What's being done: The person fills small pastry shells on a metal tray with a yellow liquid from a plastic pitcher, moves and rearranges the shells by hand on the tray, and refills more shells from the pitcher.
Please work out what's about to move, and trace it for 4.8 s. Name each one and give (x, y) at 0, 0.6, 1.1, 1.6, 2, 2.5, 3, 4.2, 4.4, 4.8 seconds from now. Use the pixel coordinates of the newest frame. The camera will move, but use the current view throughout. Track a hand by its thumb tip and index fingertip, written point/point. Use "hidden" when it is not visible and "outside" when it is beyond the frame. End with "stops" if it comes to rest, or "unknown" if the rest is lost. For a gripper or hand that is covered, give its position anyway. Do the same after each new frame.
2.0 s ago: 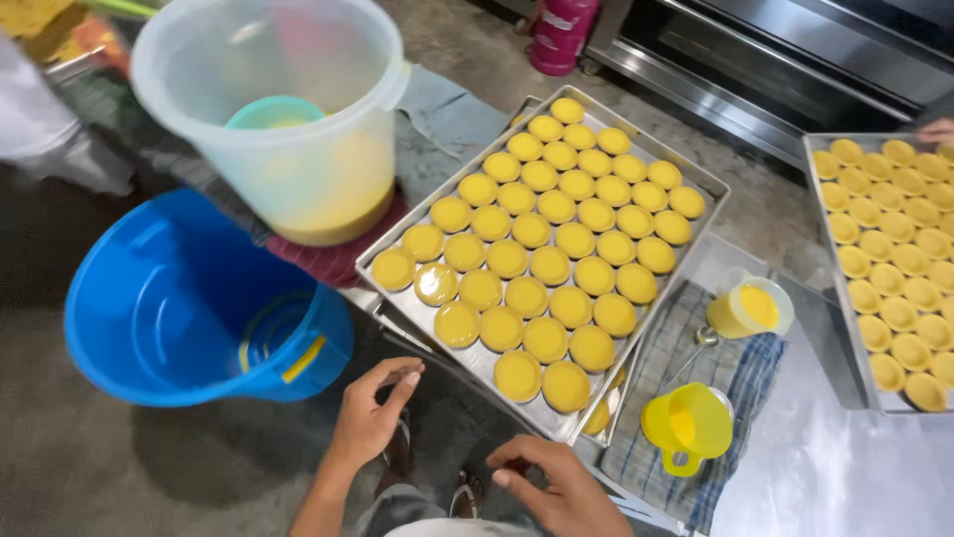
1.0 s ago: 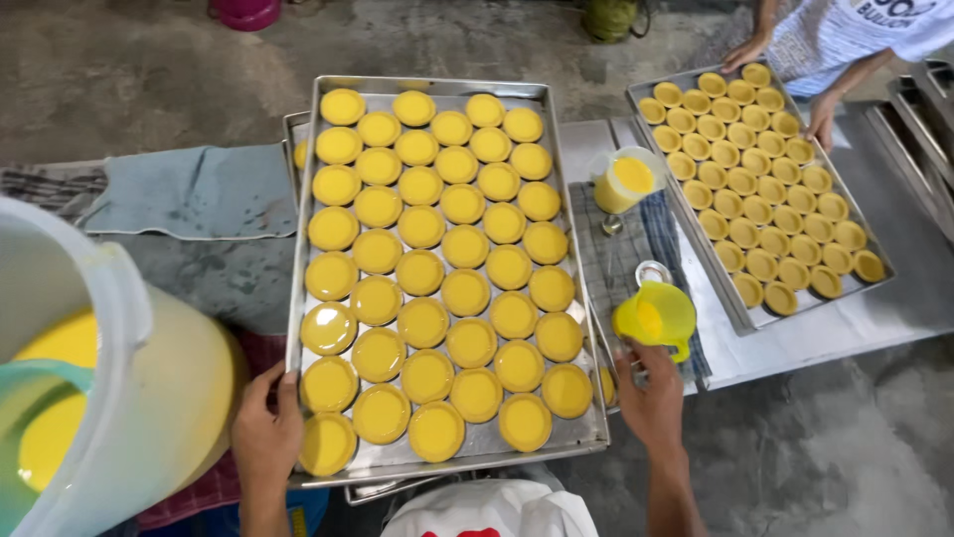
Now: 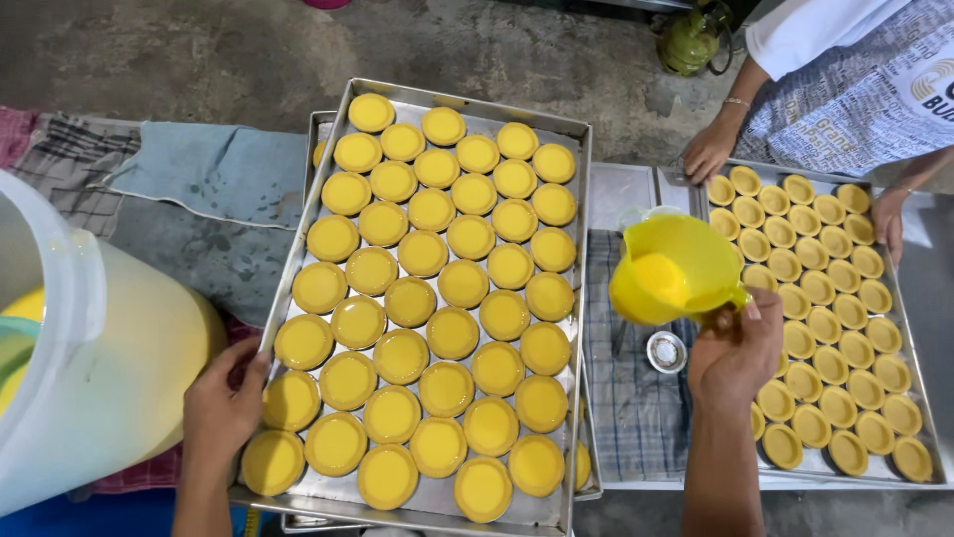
yellow plastic pitcher: (674, 270) (570, 228) (561, 229) (559, 225) (564, 211) (556, 181) (561, 175) (509, 189) (508, 174) (505, 151)
left hand: (263, 359)/(260, 345) (290, 256)/(300, 239) (289, 258)/(297, 232) (289, 257)/(299, 235) stops
right hand: (747, 307)/(743, 313) (625, 228)/(620, 203) (608, 224)/(605, 202) (608, 220)/(604, 198) (624, 202)/(615, 180) (602, 164)/(594, 142) (611, 156)/(605, 138) (554, 163)/(545, 148) (558, 148)/(546, 131) (543, 117)/(536, 102)

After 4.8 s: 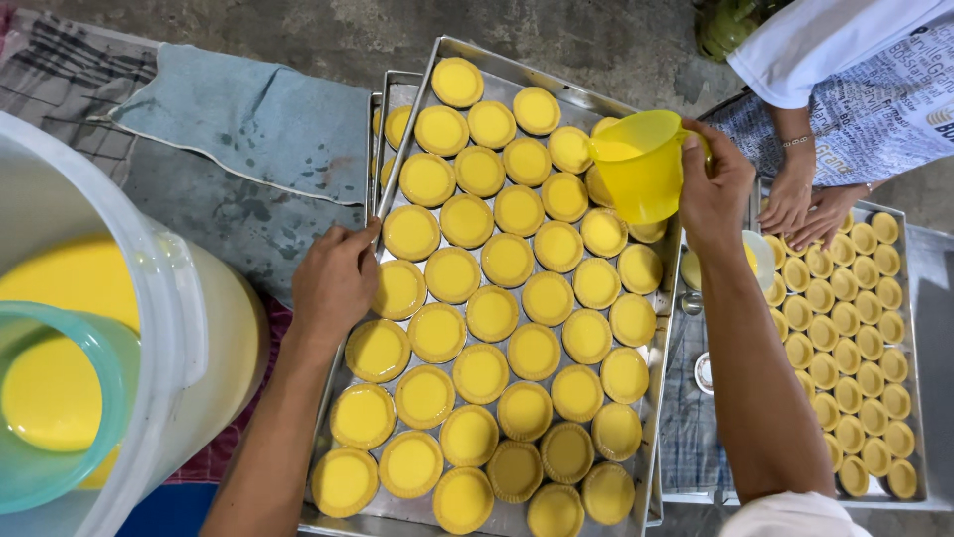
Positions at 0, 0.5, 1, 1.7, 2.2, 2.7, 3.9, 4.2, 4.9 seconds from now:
yellow plastic pitcher: (639, 166) (613, 136) (519, 104) (506, 79) (490, 116) (540, 125) (688, 160) (687, 161) (647, 160)
right hand: (695, 136)/(687, 116) (679, 105)/(665, 89) (574, 66)/(561, 51) (545, 34)/(535, 26) (527, 71)/(513, 66) (614, 90)/(593, 78) (742, 131)/(730, 122) (742, 130)/(728, 122) (712, 131)/(695, 121)

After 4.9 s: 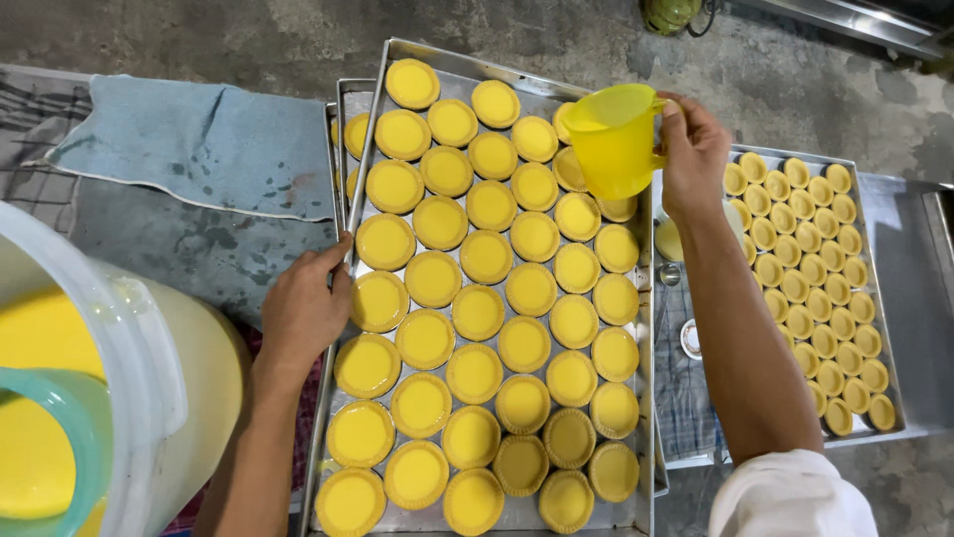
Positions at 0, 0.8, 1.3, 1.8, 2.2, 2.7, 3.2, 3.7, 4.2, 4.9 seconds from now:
yellow plastic pitcher: (613, 140) (571, 120) (550, 107) (459, 166) (461, 181) (494, 177) (501, 179) (580, 182) (634, 254) (605, 256)
left hand: (341, 271)/(350, 234) (337, 275)/(350, 240) (341, 273)/(352, 241) (334, 271)/(348, 241) (331, 273)/(345, 242) (334, 278)/(344, 237) (336, 278)/(345, 237) (327, 322)/(335, 295) (322, 389)/(329, 352) (326, 390)/(331, 358)
right hand: (671, 105)/(654, 97) (625, 82)/(613, 73) (597, 66)/(587, 54) (507, 126)/(496, 111) (511, 142)/(501, 125) (532, 138)/(521, 128) (540, 142)/(530, 131) (668, 166)/(675, 187) (711, 249)/(694, 228) (659, 243)/(646, 222)

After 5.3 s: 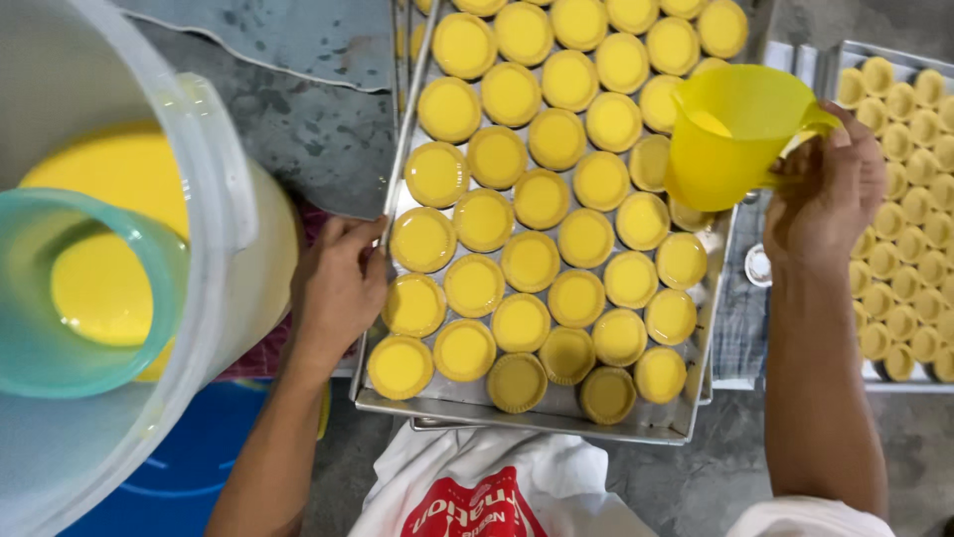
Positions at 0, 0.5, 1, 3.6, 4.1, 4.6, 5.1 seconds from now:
yellow plastic pitcher: (733, 136) (770, 217) (583, 241) (796, 301) stops
metal tray of empty pastry shells: hidden hidden hidden outside outside outside (551, 247)
left hand: (377, 253)/(386, 222) (370, 283)/(375, 259) (362, 316)/(367, 295) unknown
right hand: (833, 133)/(820, 113) (897, 256)/(886, 241) (670, 271)/(658, 239) (900, 421)/(877, 405) (772, 337)/(753, 330) (737, 277)/(725, 272) (659, 305)/(668, 309)

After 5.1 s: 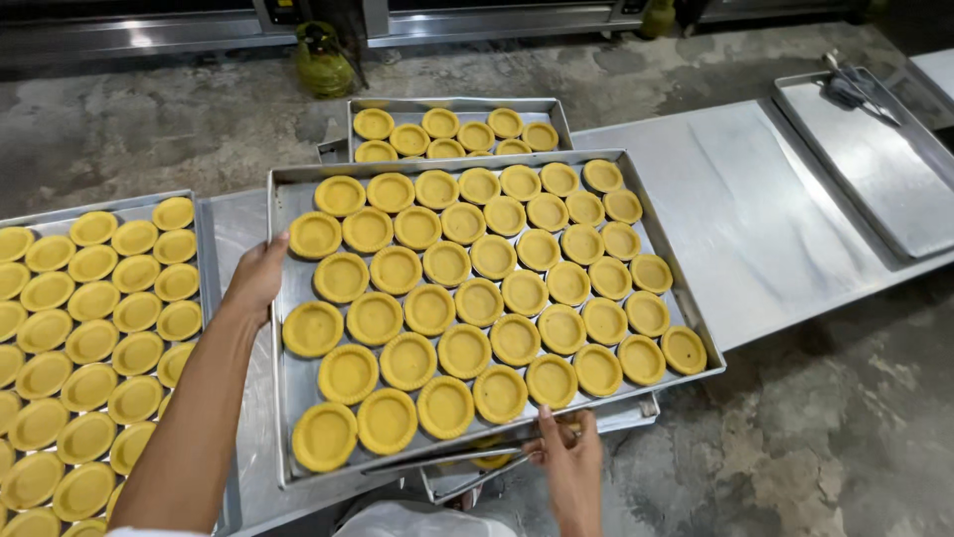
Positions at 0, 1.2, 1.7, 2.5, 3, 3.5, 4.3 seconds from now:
metal tray of empty pastry shells: (484, 303) (596, 287) (587, 301) (586, 285) (579, 307) (577, 312) (566, 315)
left hand: (287, 235)/(294, 257) (290, 376)/(377, 336) (391, 305)/(393, 291) (388, 296)/(392, 278) (382, 315)/(382, 301) (374, 318)/(372, 317) (377, 305)/(370, 315)
right hand: (549, 407)/(558, 423) (722, 357)/(721, 344) (731, 329)/(721, 312) (740, 322)/(742, 312) (737, 411)/(762, 390) outside/(696, 515) outside/(703, 515)

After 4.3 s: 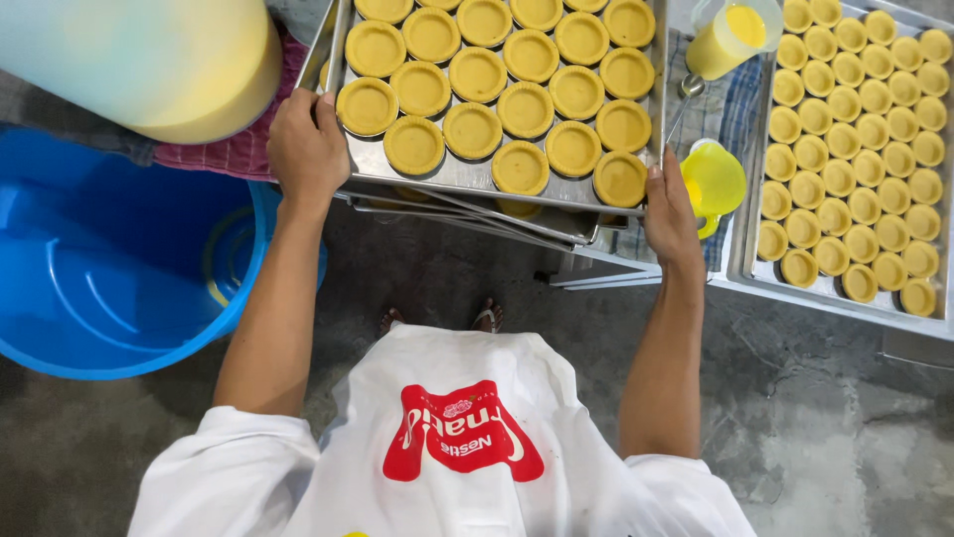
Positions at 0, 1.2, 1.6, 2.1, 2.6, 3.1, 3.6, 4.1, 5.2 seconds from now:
metal tray of empty pastry shells: (504, 30) outside stops
small pastry shell: (574, 149) (574, 140) (575, 129) (572, 134) (577, 142) (577, 142) (577, 143) (580, 141) (578, 135)
small pastry shell: (620, 179) (620, 179) (620, 179) (621, 171) (621, 163) (631, 151) (627, 163) (622, 182) (620, 173)
left hand: (324, 91)/(323, 110) (532, 80)/(535, 59) (541, 78)/(541, 61) (528, 104)/(536, 81) (543, 141)/(542, 99) (559, 150)/(560, 108) (588, 173)/(584, 146) (592, 173)/(583, 146) (600, 182)/(592, 144)
right hand: (656, 166)/(669, 146) (571, 109)/(577, 87) (571, 64)/(582, 35) (572, 121)/(583, 90) (569, 180)/(595, 132) (571, 164)/(596, 136) (593, 190)/(649, 133) (593, 204)/(644, 160) (610, 142)/(642, 85)

